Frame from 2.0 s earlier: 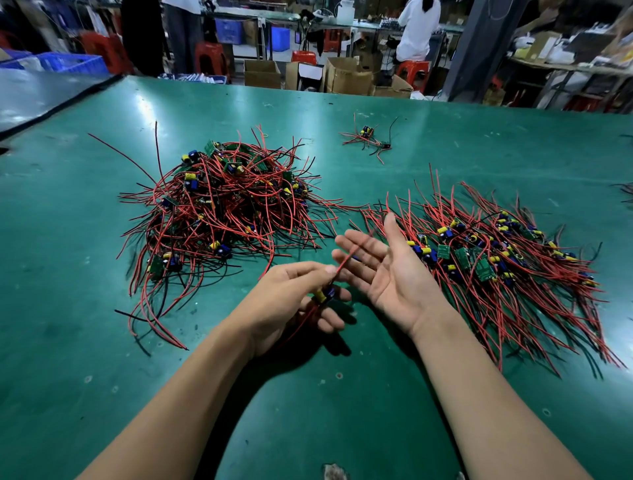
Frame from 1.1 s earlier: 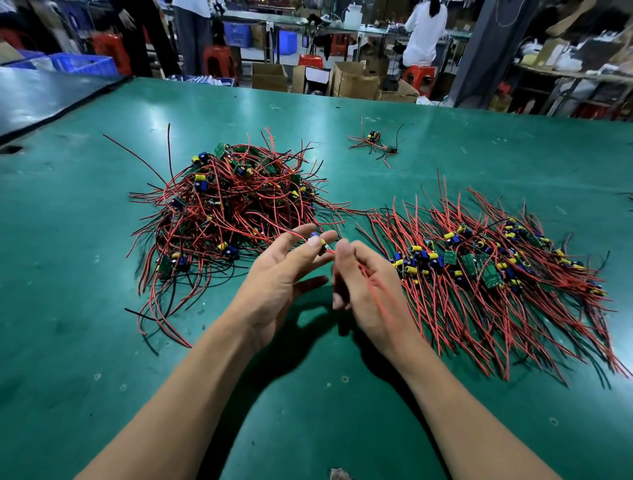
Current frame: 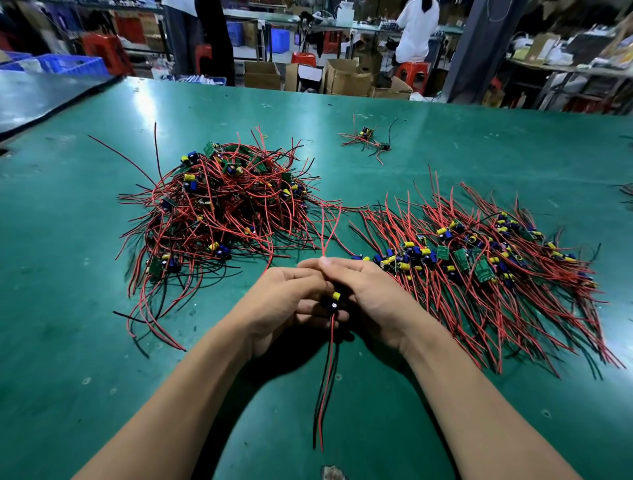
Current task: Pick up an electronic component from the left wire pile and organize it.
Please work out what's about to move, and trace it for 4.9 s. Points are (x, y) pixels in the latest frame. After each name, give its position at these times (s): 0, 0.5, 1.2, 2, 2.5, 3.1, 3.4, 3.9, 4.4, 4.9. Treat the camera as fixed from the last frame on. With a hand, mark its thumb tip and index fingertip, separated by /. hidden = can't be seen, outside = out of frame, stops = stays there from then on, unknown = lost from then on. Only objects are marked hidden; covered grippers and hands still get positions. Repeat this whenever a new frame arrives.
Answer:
small circuit board with red and black wires: (335, 299) (332, 308) (330, 308) (323, 309) (320, 310) (315, 302) (310, 302) (318, 288) (330, 270) (387, 256)
left hand: (333, 291)/(341, 293) (336, 296)/(347, 292) (337, 295)/(344, 304) (340, 298)/(344, 308) (338, 293)/(341, 304) (335, 287)/(339, 299) (331, 289)/(334, 302) (318, 254)/(335, 277) (287, 228)/(340, 252) (281, 245)/(282, 247)
right hand: (315, 261)/(297, 269) (312, 265)/(294, 283) (343, 249)/(324, 261) (347, 241)/(328, 274) (378, 227)/(343, 254) (374, 228)/(342, 246) (372, 228)/(345, 253) (387, 210)/(367, 231) (311, 273)/(324, 245) (371, 251)/(378, 227)

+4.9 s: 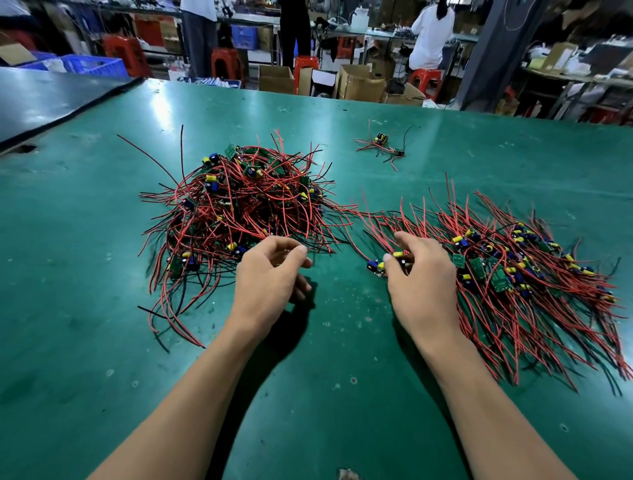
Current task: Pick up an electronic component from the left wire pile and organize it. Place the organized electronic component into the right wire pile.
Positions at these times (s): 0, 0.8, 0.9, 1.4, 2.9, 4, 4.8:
small circuit board with red and black wires: hidden hidden hidden hidden (340, 275) (345, 302) (343, 305)
left hand: (299, 247)/(300, 249) (253, 241)/(237, 228) (255, 240)/(247, 234) (263, 228)/(268, 239) (343, 257)/(359, 268) (356, 286)/(363, 289) (352, 289)/(361, 293)
right hand: (387, 256)/(395, 233) (350, 271)/(350, 268) (354, 266)/(353, 265) (352, 266)/(350, 265) (337, 265)/(324, 252) (344, 253)/(359, 274) (344, 254)/(326, 273)

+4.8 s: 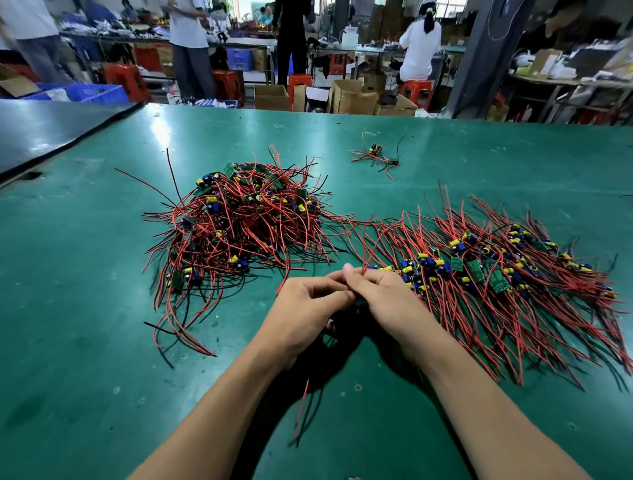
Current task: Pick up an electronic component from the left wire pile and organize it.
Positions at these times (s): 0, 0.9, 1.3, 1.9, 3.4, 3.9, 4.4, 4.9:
small circuit board with red and black wires: (343, 315) (339, 314) (335, 321) (329, 318) (321, 268) (351, 274) (351, 290) (343, 308)
left hand: (351, 298)/(360, 301) (348, 286)/(354, 303) (354, 289)/(358, 306) (345, 283)/(352, 297) (306, 242)/(308, 251) (334, 267)/(343, 273) (349, 279)/(335, 280) (349, 287)/(354, 295)
right hand: (342, 264)/(325, 283) (343, 255)/(321, 282) (384, 240)/(365, 271) (346, 254)/(324, 268) (309, 293)/(336, 304) (355, 254)/(359, 277) (342, 256)/(328, 269) (334, 269)/(315, 271)

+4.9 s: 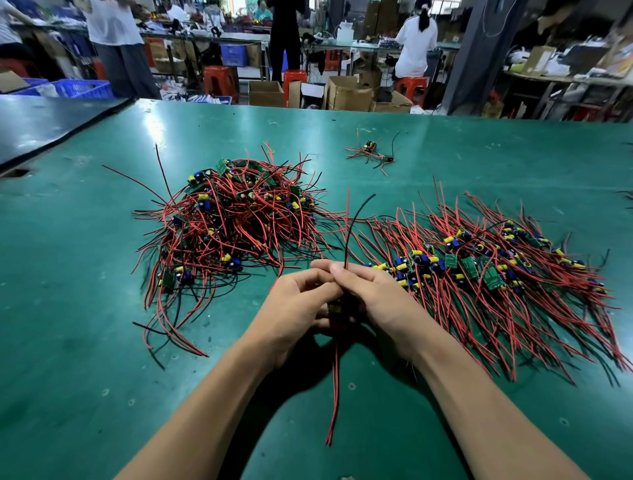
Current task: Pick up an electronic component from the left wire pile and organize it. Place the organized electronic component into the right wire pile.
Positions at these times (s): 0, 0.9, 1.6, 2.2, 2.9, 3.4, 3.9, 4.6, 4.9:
small circuit board with red and black wires: (338, 307) (336, 312) (338, 326) (331, 281) hidden hidden hidden hidden hidden
small circuit board with red and black wires: hidden hidden hidden hidden hidden hidden (320, 322) (326, 289) (334, 300)
left hand: (344, 286)/(349, 293) (342, 287)/(349, 299) (362, 305)/(361, 317) (281, 235)/(332, 254) (265, 257)/(249, 245) (276, 266)/(278, 280) (364, 305)/(357, 319) (335, 258)/(352, 289) (340, 283)/(346, 288)
right hand: (329, 267)/(309, 270) (337, 258)/(319, 277) (395, 231)/(396, 259) (330, 267)/(338, 254) (327, 285)/(331, 272) (338, 280)/(339, 278) (332, 282)/(333, 250) (331, 276)/(329, 254) (337, 263)/(353, 236)

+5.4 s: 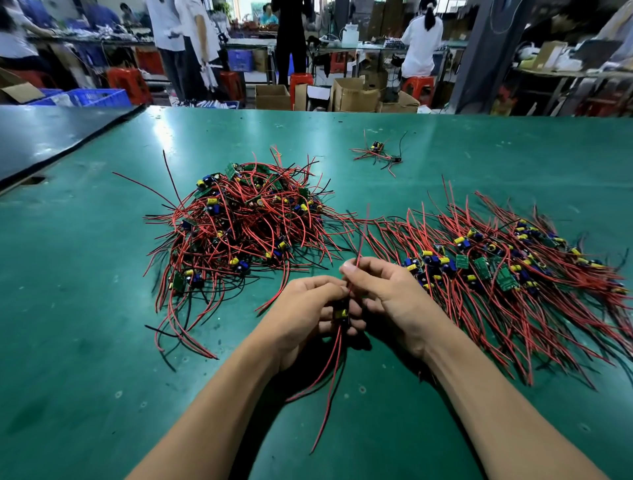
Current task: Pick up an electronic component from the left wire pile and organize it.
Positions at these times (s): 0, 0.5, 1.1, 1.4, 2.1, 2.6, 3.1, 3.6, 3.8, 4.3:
small circuit board with red and black wires: (341, 312) (336, 321) (352, 328) (341, 318) (343, 333) (329, 319) (323, 307) (320, 299) (318, 267) (329, 256)
left hand: (346, 294)/(356, 297) (354, 295)/(363, 308) (367, 303)/(375, 316) (353, 286)/(361, 304) (367, 308)/(368, 326) (355, 289)/(360, 309) (346, 289)/(347, 307) (337, 273)/(347, 290) (317, 243)/(326, 246) (315, 242)/(312, 244)
right hand: (339, 269)/(341, 273) (333, 273)/(314, 286) (392, 235)/(374, 253) (352, 250)/(329, 271) (403, 229)/(399, 246) (335, 263)/(316, 283) (386, 232)/(367, 242) (395, 228)/(372, 245) (343, 269)/(350, 264) (344, 251)/(342, 277)

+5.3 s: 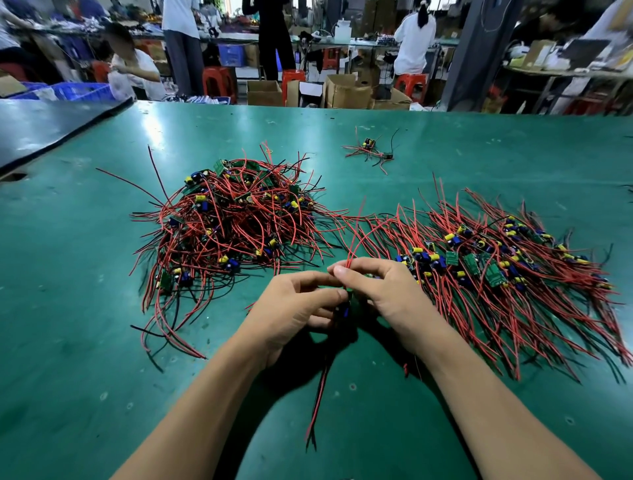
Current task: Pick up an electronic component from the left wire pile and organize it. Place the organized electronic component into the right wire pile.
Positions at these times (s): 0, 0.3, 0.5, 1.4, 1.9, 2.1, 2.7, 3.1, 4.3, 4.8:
small circuit board with red and black wires: (341, 307) (328, 307) (327, 310) (333, 316) (335, 317) (326, 307) (342, 326) (338, 319) hidden hidden
left hand: (343, 297)/(348, 292) (344, 286)/(345, 293) (339, 287)/(345, 290) (347, 296)/(352, 305) (351, 292)/(358, 300) (337, 279)/(348, 289) (361, 302)/(362, 315) (352, 291)/(355, 307) (275, 260)/(257, 239) (264, 239)/(284, 256)
right hand: (335, 268)/(330, 272) (338, 258)/(331, 272) (328, 265)/(314, 272) (337, 254)/(320, 279) (368, 235)/(349, 261) (329, 258)/(312, 275) (396, 230)/(381, 247) (400, 222)/(375, 240) (335, 281)/(342, 270) (342, 276)/(348, 268)

